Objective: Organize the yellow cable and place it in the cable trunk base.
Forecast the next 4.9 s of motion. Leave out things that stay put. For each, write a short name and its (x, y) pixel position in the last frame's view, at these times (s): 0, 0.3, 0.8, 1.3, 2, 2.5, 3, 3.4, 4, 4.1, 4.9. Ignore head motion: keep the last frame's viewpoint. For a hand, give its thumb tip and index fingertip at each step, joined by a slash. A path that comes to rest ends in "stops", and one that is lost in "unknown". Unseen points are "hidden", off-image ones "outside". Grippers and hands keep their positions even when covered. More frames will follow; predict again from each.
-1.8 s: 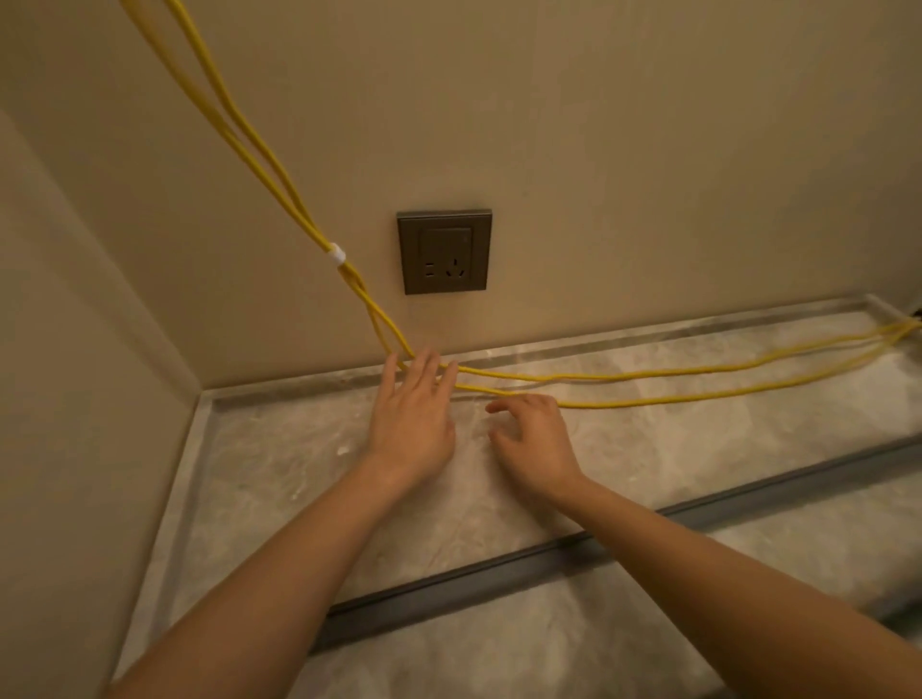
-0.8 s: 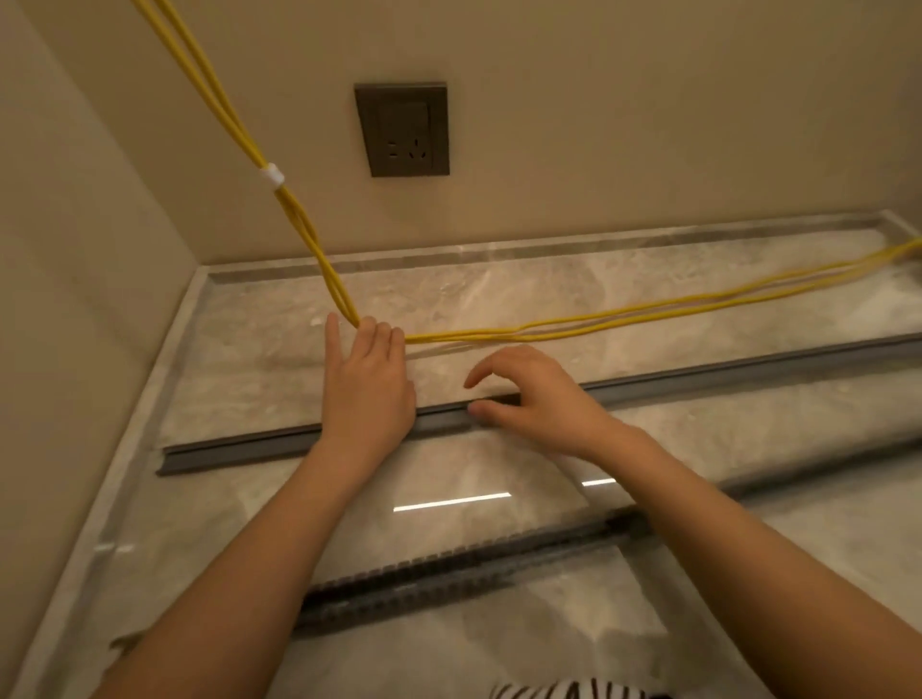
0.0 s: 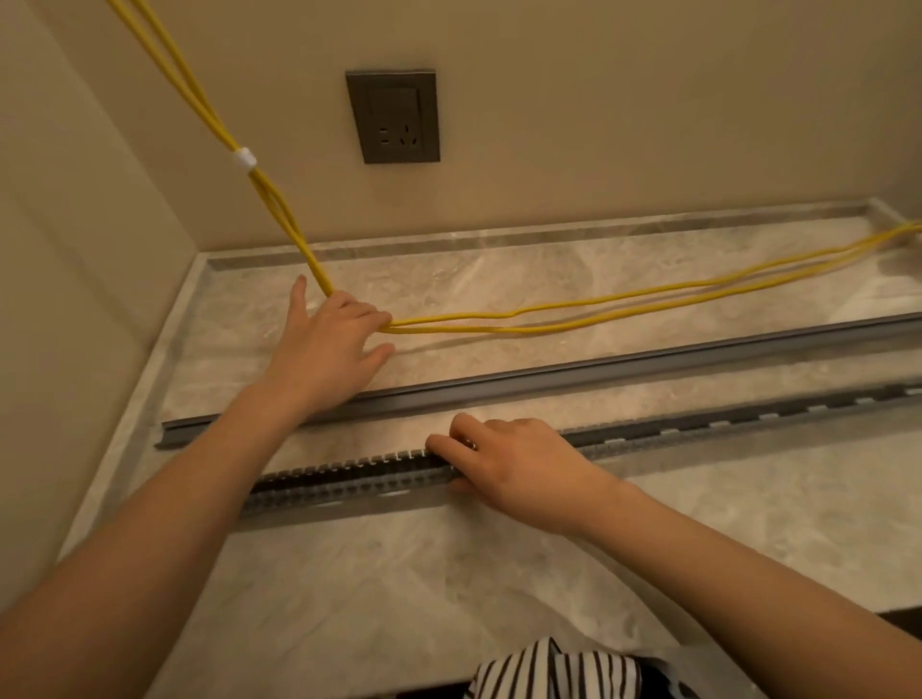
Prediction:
yellow cable bundle: (447, 324) (437, 313) (409, 290) (372, 293) (339, 309) (361, 268) (344, 297) (348, 309) (354, 317) stops
slotted grey cable trunk base: (591, 444) (617, 363) (599, 320) (595, 310) (532, 304) stops
left hand: (391, 336)/(389, 309) (377, 288)/(358, 296) (342, 258)/(322, 274) (265, 268)/(247, 300) (257, 324)/(270, 308) (260, 287)/(266, 282) (244, 289)/(250, 282) (253, 303)/(254, 300) (262, 336)/(270, 294) (270, 345)/(278, 297) (322, 351)/(318, 302)
right hand: (452, 473)/(433, 441) (459, 388)/(461, 351) (459, 343)/(464, 318) (473, 331)/(482, 292) (384, 306)/(388, 294) (395, 263)/(419, 251) (387, 291)/(375, 282) (396, 322)/(386, 302) (378, 353)/(374, 300) (379, 354)/(375, 299) (366, 359)/(363, 307)

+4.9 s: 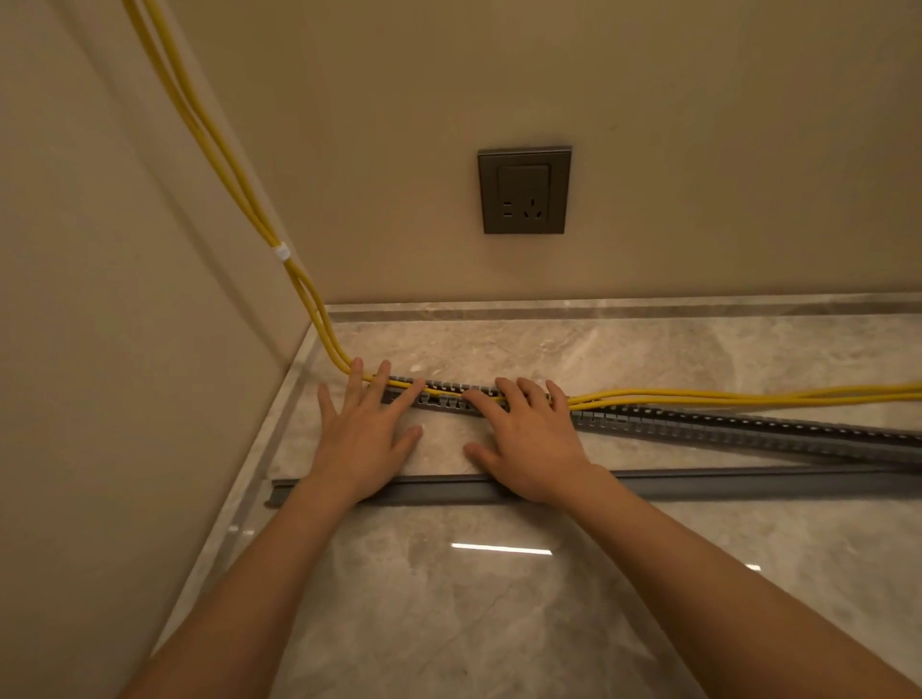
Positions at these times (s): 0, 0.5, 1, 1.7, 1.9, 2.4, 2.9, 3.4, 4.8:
yellow cable bundle: (454, 395) (607, 397) (586, 402) (593, 412) (590, 412) (614, 415) (645, 414) (715, 415) (751, 430)
left hand: (422, 422)/(423, 370) (500, 431)/(498, 392) (498, 430)/(501, 389) (502, 435)/(502, 390) (515, 424)/(510, 393) (608, 431)/(600, 418) (604, 451)/(596, 438) (659, 487)/(663, 453) (692, 417)/(691, 411)
right hand: (464, 438)/(467, 381) (517, 413)/(495, 375) (625, 397)/(638, 399) (619, 440)/(620, 395) (617, 440)/(618, 390) (620, 440)/(617, 392) (678, 413)/(663, 392) (779, 390)/(766, 400) (791, 453)/(779, 404)

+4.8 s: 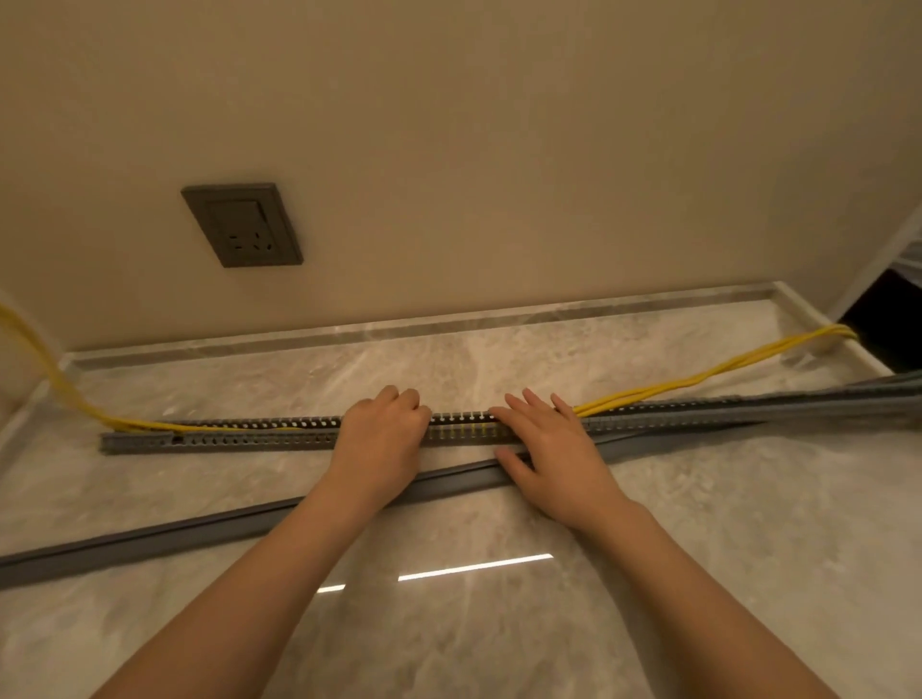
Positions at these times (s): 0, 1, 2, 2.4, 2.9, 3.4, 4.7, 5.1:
yellow cable bundle: (468, 429) (541, 406) (563, 392) (548, 397) (532, 397) (494, 404) (526, 402) (626, 393)
left hand: (417, 425)/(423, 419) (494, 413)/(495, 409) (479, 416)/(479, 414) (481, 414)/(479, 413) (462, 421)/(470, 404) (599, 419)/(587, 388) (645, 381)/(620, 391) (733, 367)/(703, 374)
right hand: (497, 445)/(491, 403) (575, 399)/(581, 370) (660, 337)/(684, 366) (682, 341)/(709, 372) (639, 355)/(661, 367) (638, 359)/(636, 348) (645, 352)/(637, 367) (756, 316)/(734, 328)

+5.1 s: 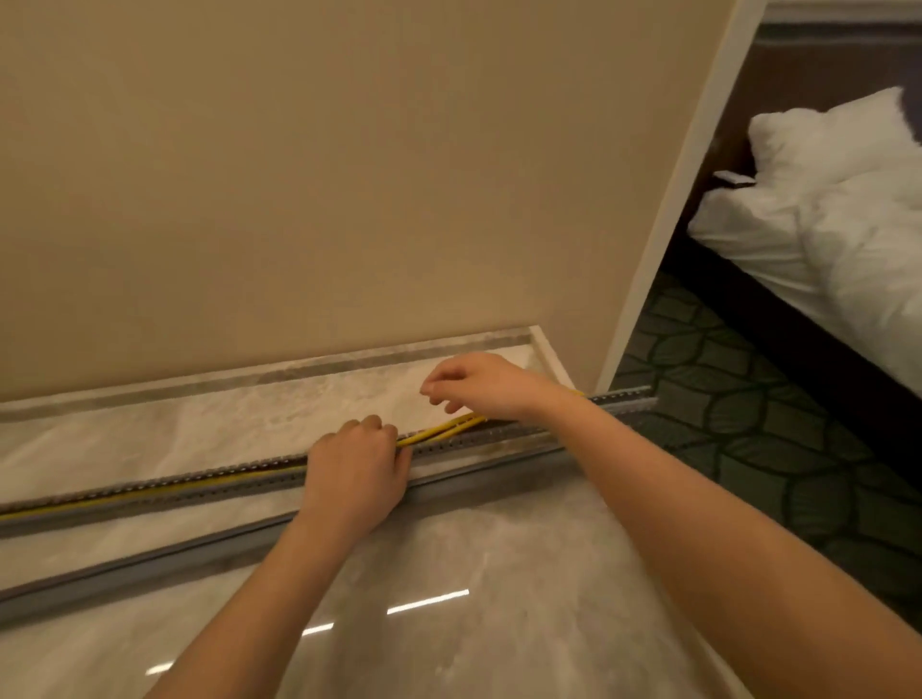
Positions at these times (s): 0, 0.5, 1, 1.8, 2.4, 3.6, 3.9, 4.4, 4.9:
yellow cable bundle: (274, 476) (263, 479) (304, 479) (313, 472) (257, 471) (308, 459) (337, 453) (345, 455) (336, 450)
left hand: (411, 435)/(394, 441) (488, 415)/(459, 416) (491, 423)/(465, 420) (478, 430)/(460, 433) (465, 448)/(461, 449) (490, 431)/(471, 430) (550, 432)/(542, 406) (546, 440)/(540, 406) (546, 446)/(540, 404)
right hand: (422, 381)/(418, 390) (579, 336)/(567, 349) (650, 368)/(595, 405) (622, 352)/(628, 377) (642, 370)/(643, 393) (542, 451)/(540, 390) (547, 449)/(539, 390) (580, 435)/(581, 403) (571, 429)/(583, 402)

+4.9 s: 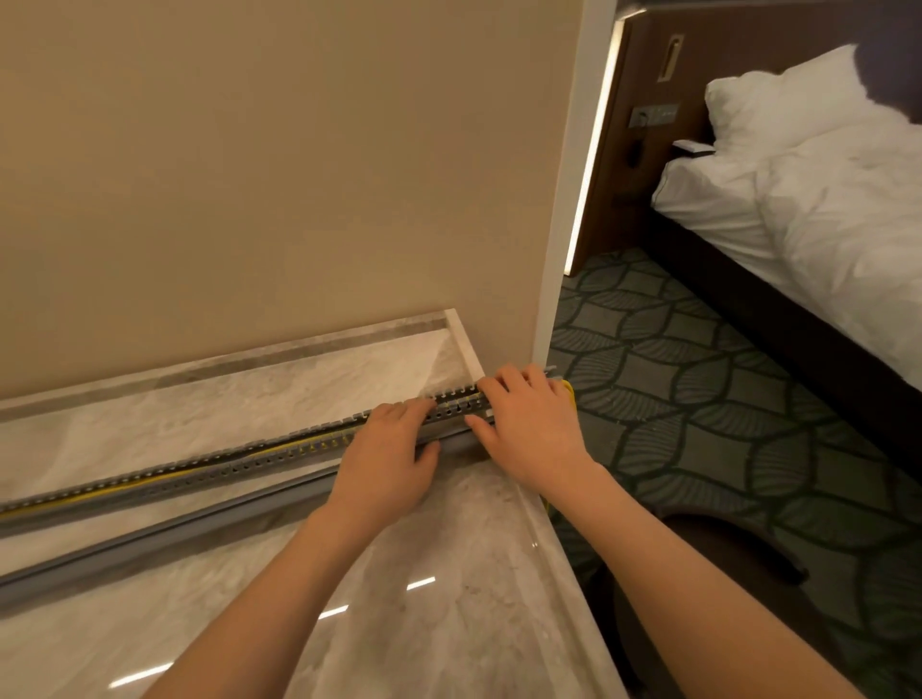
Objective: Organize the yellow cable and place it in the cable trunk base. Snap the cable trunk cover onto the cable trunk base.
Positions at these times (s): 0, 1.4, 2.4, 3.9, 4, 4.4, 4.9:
yellow cable bundle: (274, 450) outside outside outside outside outside outside
smooth grey cable trunk cover: (230, 517) (230, 517) outside (38, 483) (71, 463) (128, 472) (81, 449)
left hand: (439, 433)/(435, 390) outside outside outside outside outside outside
right hand: (464, 413)/(481, 384) outside outside outside outside outside outside

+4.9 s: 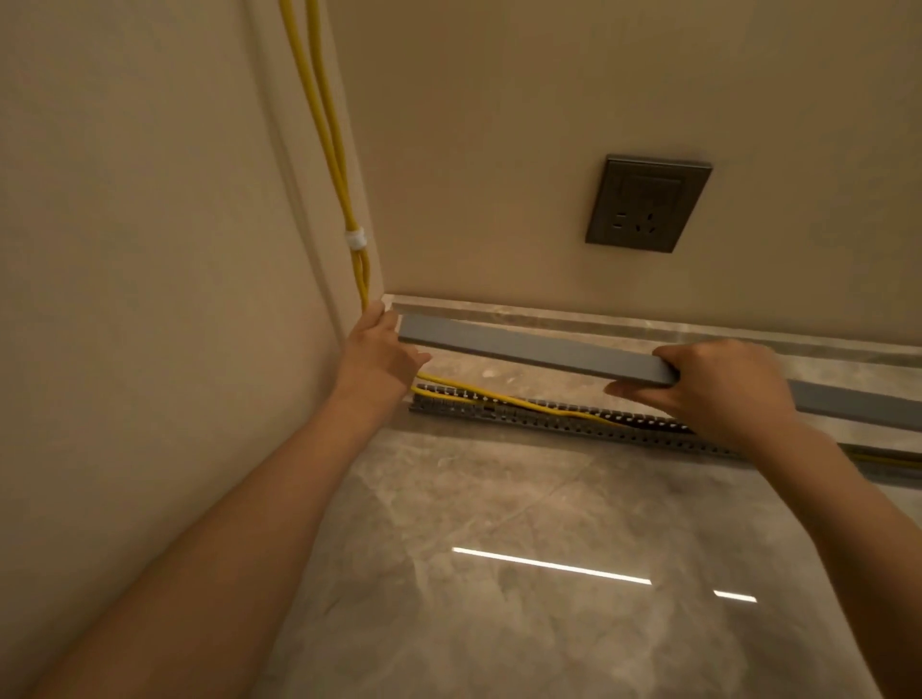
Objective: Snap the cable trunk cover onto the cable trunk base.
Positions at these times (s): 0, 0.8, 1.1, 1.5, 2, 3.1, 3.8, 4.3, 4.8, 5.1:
yellow cable bundle: (454, 385) (392, 346) (393, 352) (397, 350) (400, 337) (401, 364) (403, 363) (400, 366) (396, 373) (398, 373)
slotted grey cable trunk base: (677, 435) (677, 435) (677, 435) (677, 435) (677, 435) (677, 435) (677, 435) (677, 435) (734, 454) (748, 452)
smooth grey cable trunk cover: (807, 399) (800, 431) (795, 436) (731, 430) (712, 420) (707, 427) (702, 425) (711, 428) (717, 422) (733, 421)
left hand: (425, 346)/(405, 339) (409, 416)/(423, 390) (417, 421)/(427, 389) (427, 420)/(430, 382) (396, 415)/(410, 361) (393, 425)/(411, 375) (406, 418)/(418, 370) (407, 420)/(417, 372) (402, 370)/(429, 366) (374, 333)/(402, 357)
right hand: (615, 391)/(661, 388) (607, 427)/(652, 418) (596, 430)/(625, 399) (486, 410)/(473, 372) (492, 402)/(482, 369) (494, 421)/(487, 383) (468, 398)/(452, 372) (478, 417)/(458, 382) (476, 415)/(450, 376) (476, 413)/(450, 372)

